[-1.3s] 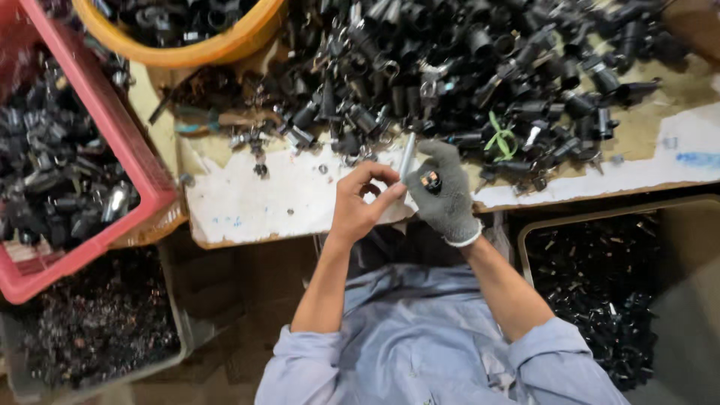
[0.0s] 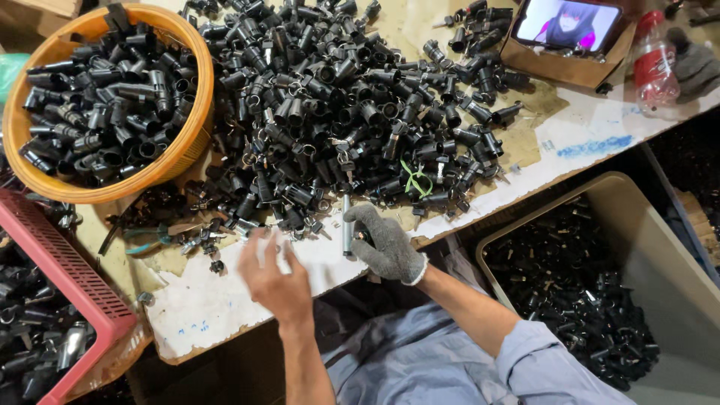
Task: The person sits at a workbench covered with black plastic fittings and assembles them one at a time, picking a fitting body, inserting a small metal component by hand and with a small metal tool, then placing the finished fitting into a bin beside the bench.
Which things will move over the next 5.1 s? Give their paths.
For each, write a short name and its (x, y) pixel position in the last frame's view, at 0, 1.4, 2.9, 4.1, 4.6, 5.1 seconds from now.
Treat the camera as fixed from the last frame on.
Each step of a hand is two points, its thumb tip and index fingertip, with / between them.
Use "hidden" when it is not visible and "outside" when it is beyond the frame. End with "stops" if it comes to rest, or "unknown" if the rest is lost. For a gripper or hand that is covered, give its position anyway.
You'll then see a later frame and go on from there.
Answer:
black cylindrical fitting: hidden hidden hidden (416, 210) (369, 249) (357, 253)
small black and copper insert: hidden hidden (292, 270) (288, 261) (324, 254) (314, 265)
left hand: (288, 244)/(279, 230) (284, 263)/(280, 260) (299, 266)/(287, 270) (298, 255)/(286, 262) (327, 258)/(318, 255) (354, 251)/(348, 244)
right hand: (356, 245)/(350, 216) (373, 231)/(369, 227) (518, 243)/(525, 237) (388, 201)/(393, 201) (352, 244)/(360, 240) (354, 255)/(340, 227)

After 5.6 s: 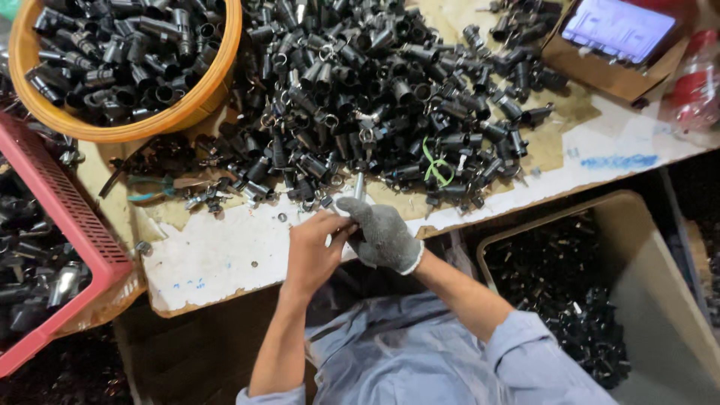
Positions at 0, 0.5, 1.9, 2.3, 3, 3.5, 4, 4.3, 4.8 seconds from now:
small black and copper insert: (298, 245) (291, 252) (284, 230) (291, 231) (300, 237) (306, 235) (296, 222) (288, 222) (286, 221)
black cylindrical fitting: hidden hidden hidden hidden hidden hidden (399, 195) (405, 245) (408, 243)
left hand: (349, 226)/(347, 220) (301, 230)/(298, 227) (301, 228)/(287, 216) (305, 224)/(297, 212) (324, 223)/(314, 226) (314, 224)/(305, 226) (300, 222)/(289, 217) (290, 227)/(280, 219) (286, 234)/(274, 227)
right hand: (350, 231)/(343, 200) (387, 223)/(384, 221) (490, 240)/(492, 231) (413, 135)/(424, 115) (346, 182)/(346, 164) (326, 158)/(327, 148) (368, 195)/(387, 186) (378, 233)/(393, 236) (377, 233)/(392, 234)

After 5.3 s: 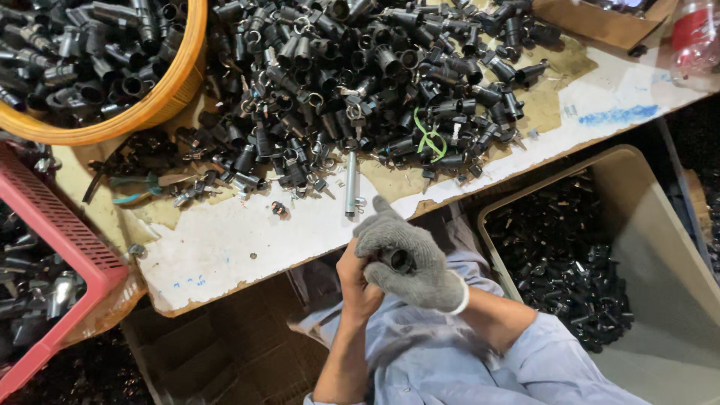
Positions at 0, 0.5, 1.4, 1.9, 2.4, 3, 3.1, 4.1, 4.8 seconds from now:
black cylindrical fitting: (398, 260) (414, 251) (418, 247) (415, 249) (404, 262) (423, 281) (426, 291) outside hidden
left hand: (390, 258)/(387, 235) (403, 260)/(399, 234) (401, 265)/(397, 248) (404, 261)/(400, 249) (400, 271)/(397, 257) (407, 278)/(400, 261) (411, 283)/(403, 268) (13, 335)/(35, 290) (375, 260)/(372, 254)
right hand: (366, 275)/(365, 249) (383, 271)/(377, 248) (393, 258)/(400, 235) (396, 261)/(401, 234) (389, 282)/(398, 250) (389, 297)/(388, 269) (395, 302)/(391, 273) (422, 244)/(424, 228) (402, 154)/(407, 152)

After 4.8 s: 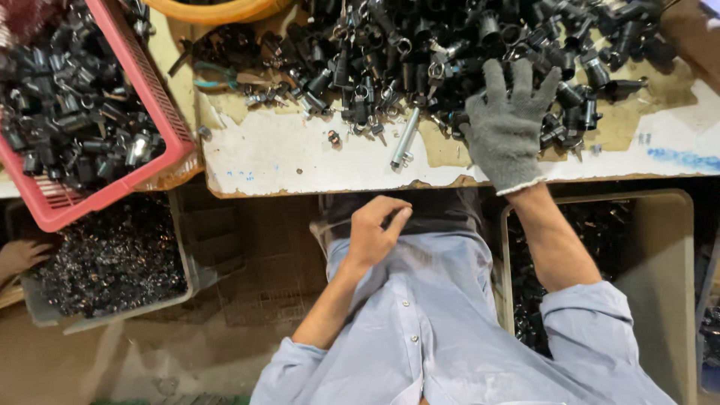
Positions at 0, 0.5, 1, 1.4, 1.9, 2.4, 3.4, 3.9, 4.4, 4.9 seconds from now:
black cylindrical fitting: hidden (473, 172) (444, 234) (376, 199) hidden hidden hidden hidden hidden hidden
black cylindrical fitting: hidden hidden hidden hidden hidden (569, 117) (438, 238) (451, 229) (190, 153) hidden
left hand: (408, 212)/(406, 205) (444, 198)/(441, 165) (434, 227)/(434, 210) (374, 201)/(369, 186) (356, 183)/(365, 186) (406, 205)/(407, 201) (428, 236)/(436, 221) (431, 234)/(428, 208) (223, 175)/(236, 155) (366, 190)/(373, 191)
right hand: (474, 117)/(481, 117) (444, 184)/(477, 155) (426, 247)/(442, 215) (418, 229)/(443, 183) (517, 162)/(535, 144) (543, 110)/(562, 97) (425, 250)/(426, 217) (422, 239)/(452, 212) (437, 226)/(453, 204) (509, 101)/(527, 90)

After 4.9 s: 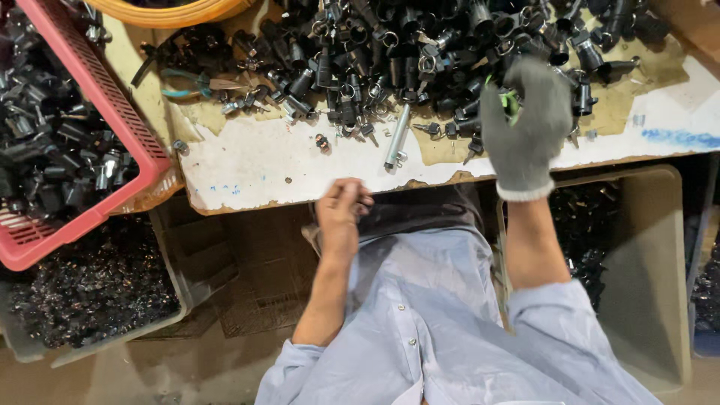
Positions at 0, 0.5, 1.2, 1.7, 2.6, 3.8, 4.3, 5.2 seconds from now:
black cylindrical fitting: hidden (525, 70) (424, 209) (105, 183) hidden hidden hidden hidden
black cylindrical fitting: hidden hidden hidden hidden (541, 72) (463, 216) (448, 212) (422, 223)
left hand: (350, 184)/(357, 185) (385, 197)/(378, 181) (411, 226)/(417, 212) (206, 199)/(215, 170) (391, 197)/(392, 190) (449, 243)/(453, 215) (443, 240)/(443, 222) (433, 231)/(430, 224)
right hand: (489, 83)/(506, 70) (497, 59)/(505, 54) (406, 228)/(408, 197) (428, 204)/(435, 174) (512, 80)/(537, 61) (459, 240)/(442, 217) (437, 236)/(422, 222) (433, 199)/(445, 221)

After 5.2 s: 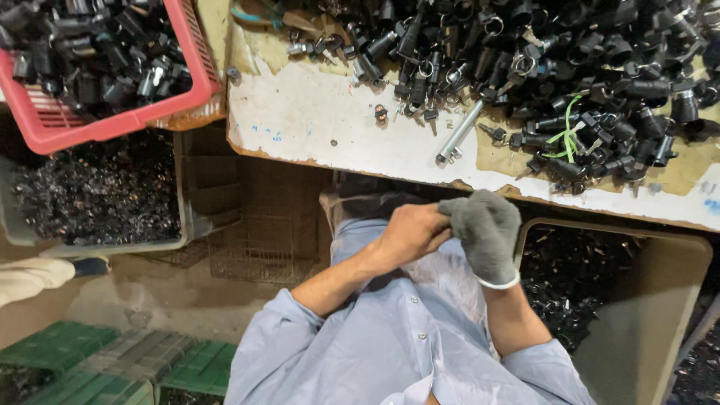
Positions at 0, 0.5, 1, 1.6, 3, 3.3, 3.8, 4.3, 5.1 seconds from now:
black cylindrical fitting: (449, 220) (445, 225) (455, 215) (501, 208) (445, 228) (448, 241) (427, 235) (441, 229) (436, 210)
left hand: (454, 231)/(453, 224) (435, 214)/(439, 217) (461, 222)/(461, 208) (465, 224)/(452, 225) (426, 240)/(431, 240) (421, 250)/(431, 250) (430, 247)/(432, 223) (422, 242)/(424, 240) (415, 222)/(422, 213)
right hand: (473, 200)/(477, 224) (451, 212)/(444, 214) (467, 216)/(466, 218) (546, 162)/(540, 179) (463, 252)/(444, 238) (467, 264)/(451, 255) (425, 262)/(419, 234) (442, 246)/(435, 235) (422, 221)/(427, 198)

